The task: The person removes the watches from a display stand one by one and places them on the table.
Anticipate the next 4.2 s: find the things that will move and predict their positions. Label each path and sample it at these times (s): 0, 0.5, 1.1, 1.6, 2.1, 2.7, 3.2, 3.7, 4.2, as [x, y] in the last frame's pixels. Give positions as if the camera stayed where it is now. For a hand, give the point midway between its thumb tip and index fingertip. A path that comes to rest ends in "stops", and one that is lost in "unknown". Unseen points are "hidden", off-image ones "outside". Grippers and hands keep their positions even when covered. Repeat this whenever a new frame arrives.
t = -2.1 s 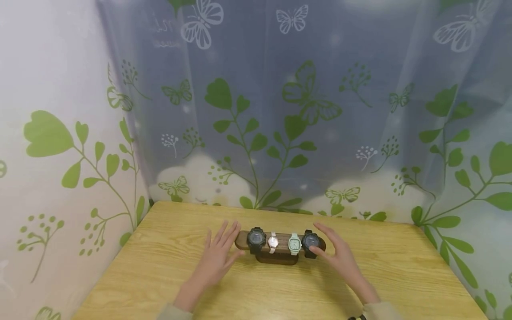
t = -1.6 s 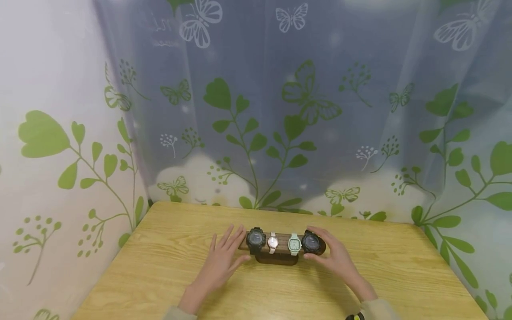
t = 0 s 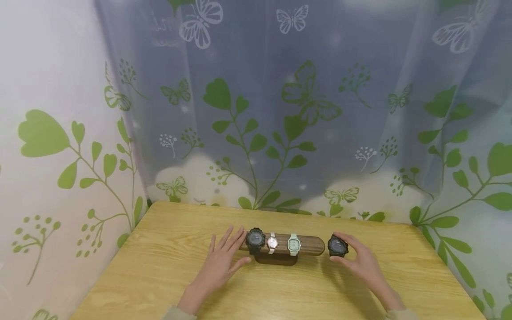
black digital sports watch: [338, 246] [346, 260] [335, 275] [315, 278] [298, 280] [289, 287] stops
right hand: [328, 241] [336, 256] [324, 269] [304, 273] [291, 274] [277, 282] [280, 270] [295, 247] [290, 236]

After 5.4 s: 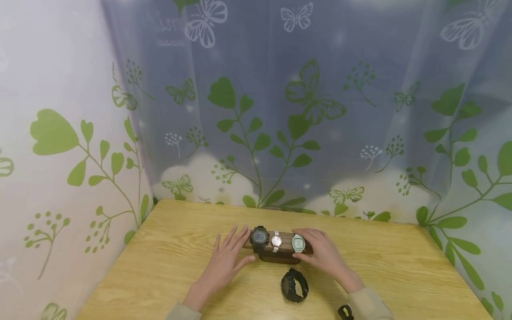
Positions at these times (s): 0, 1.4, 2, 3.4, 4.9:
mint green square watch: [298, 243] [332, 245] [349, 257] [327, 282] [330, 286]
right hand: [291, 238] [323, 240] [339, 251] [321, 276] [325, 257]

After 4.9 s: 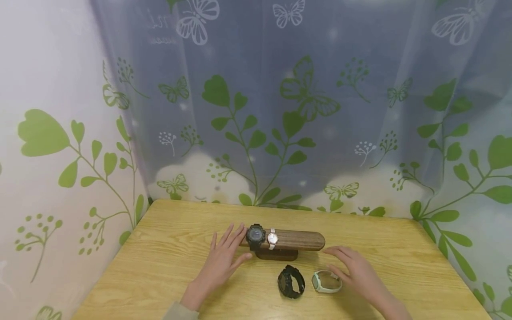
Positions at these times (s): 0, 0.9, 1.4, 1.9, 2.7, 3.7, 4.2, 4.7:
black digital sports watch: [256, 236] [256, 236] [256, 236] [256, 235] [245, 235] [223, 234] [226, 251] [239, 266]
right hand: [321, 254] [311, 244] stops

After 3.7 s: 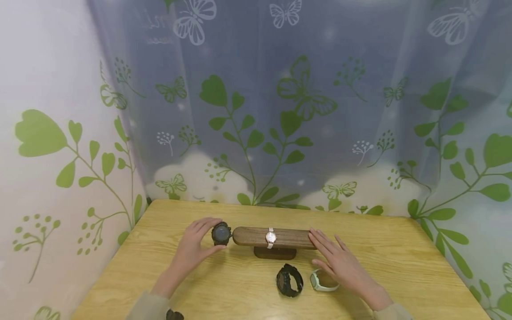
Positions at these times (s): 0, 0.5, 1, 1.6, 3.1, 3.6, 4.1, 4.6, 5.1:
black digital sports watch: [222, 234] [224, 250] [237, 265] [252, 273] stops
left hand: [225, 231] [229, 246] [241, 261] [258, 267] [265, 260] [271, 236] [276, 234] [275, 233] [272, 232]

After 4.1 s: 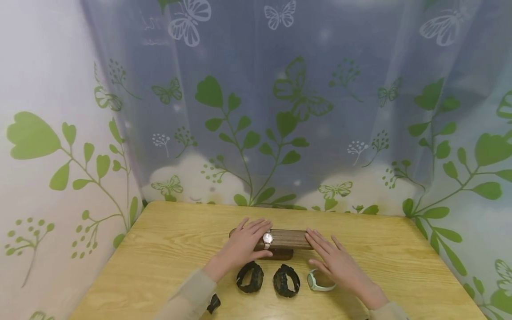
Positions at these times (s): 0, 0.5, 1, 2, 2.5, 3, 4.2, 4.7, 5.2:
small pale pink round watch: [268, 238] [268, 238] [265, 238] [248, 237] [240, 236] [227, 236] [219, 268] [228, 274] [227, 275]

